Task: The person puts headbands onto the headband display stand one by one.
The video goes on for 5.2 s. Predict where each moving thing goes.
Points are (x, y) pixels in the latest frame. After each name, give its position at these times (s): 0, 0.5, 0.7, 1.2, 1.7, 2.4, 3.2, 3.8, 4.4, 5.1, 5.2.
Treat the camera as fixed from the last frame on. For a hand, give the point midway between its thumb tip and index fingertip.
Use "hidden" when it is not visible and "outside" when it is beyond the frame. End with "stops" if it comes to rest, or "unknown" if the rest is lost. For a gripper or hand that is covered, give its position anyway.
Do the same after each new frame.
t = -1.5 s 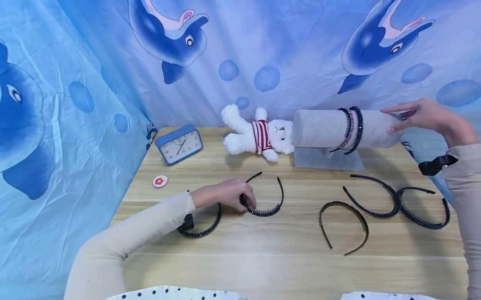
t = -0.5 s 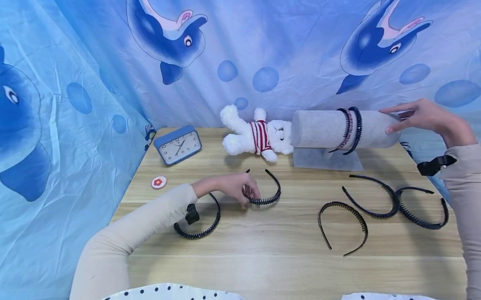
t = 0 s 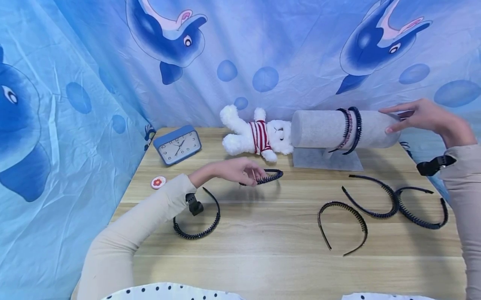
black toothed headband with studs: (268, 178) (269, 171) (269, 177) (267, 167) (265, 152) (280, 126) (294, 126) (298, 126) stops
left hand: (256, 182) (256, 170) (256, 176) (257, 171) (257, 157) (276, 130) (291, 125) (295, 122) (298, 123) stops

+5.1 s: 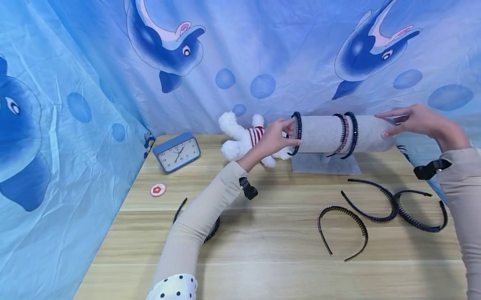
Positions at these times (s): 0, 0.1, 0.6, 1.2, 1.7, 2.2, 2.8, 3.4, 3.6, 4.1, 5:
black toothed headband with studs: (299, 132) (299, 132) (302, 132) (303, 132) (304, 133) (308, 132) (317, 132) (331, 132) (334, 132) (340, 132) (338, 133)
left hand: (296, 129) (297, 129) (298, 129) (302, 129) (303, 129) (307, 129) (317, 128) (331, 127) (334, 127) (339, 127) (318, 128)

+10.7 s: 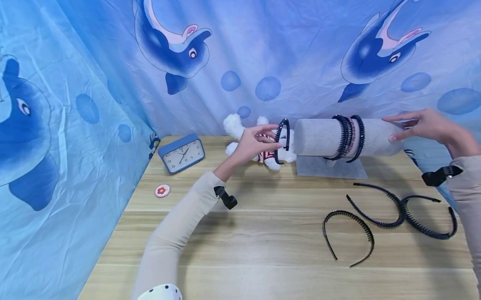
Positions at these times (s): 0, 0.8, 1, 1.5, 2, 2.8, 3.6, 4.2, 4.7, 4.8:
black toothed headband: (279, 134) (292, 133) (295, 133) (303, 132) (305, 133) (305, 133) (307, 134) (310, 134) (316, 134) (318, 134)
left hand: (277, 135) (291, 129) (294, 128) (303, 127) (305, 129) (304, 131) (308, 134) (312, 134) (318, 134) (321, 133)

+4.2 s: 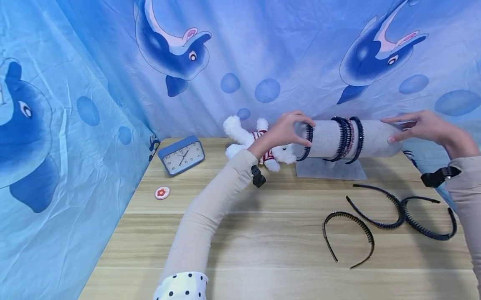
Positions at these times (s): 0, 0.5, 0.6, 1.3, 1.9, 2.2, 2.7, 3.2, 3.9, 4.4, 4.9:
black toothed headband: (310, 136) (315, 136) (317, 136) (332, 135) (338, 137) stops
black headband with pink beads: (350, 216) (350, 216) (350, 216) (350, 216) (350, 216) (350, 216) (350, 216) (350, 216) (350, 214) (344, 212) (324, 201)
left hand: (311, 135) (318, 135) (320, 135) (336, 134) (341, 133) (338, 132) (332, 156) (332, 187) (337, 215) (329, 210) (310, 202)

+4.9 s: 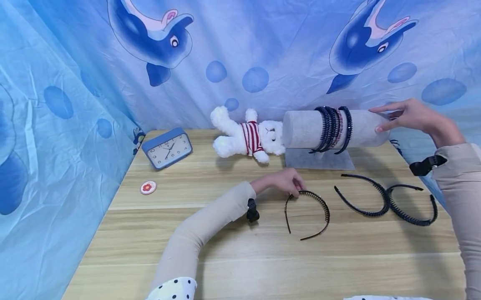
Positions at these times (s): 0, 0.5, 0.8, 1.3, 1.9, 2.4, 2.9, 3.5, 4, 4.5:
black headband with pink beads: (313, 194) (301, 179) (296, 172) (292, 168) (284, 159) (278, 159) (272, 157) (264, 139) (269, 128) (277, 123)
left hand: (299, 195) (287, 183) (282, 179) (278, 176) (277, 168) (273, 162) (267, 163) (261, 145) (266, 129) (274, 123)

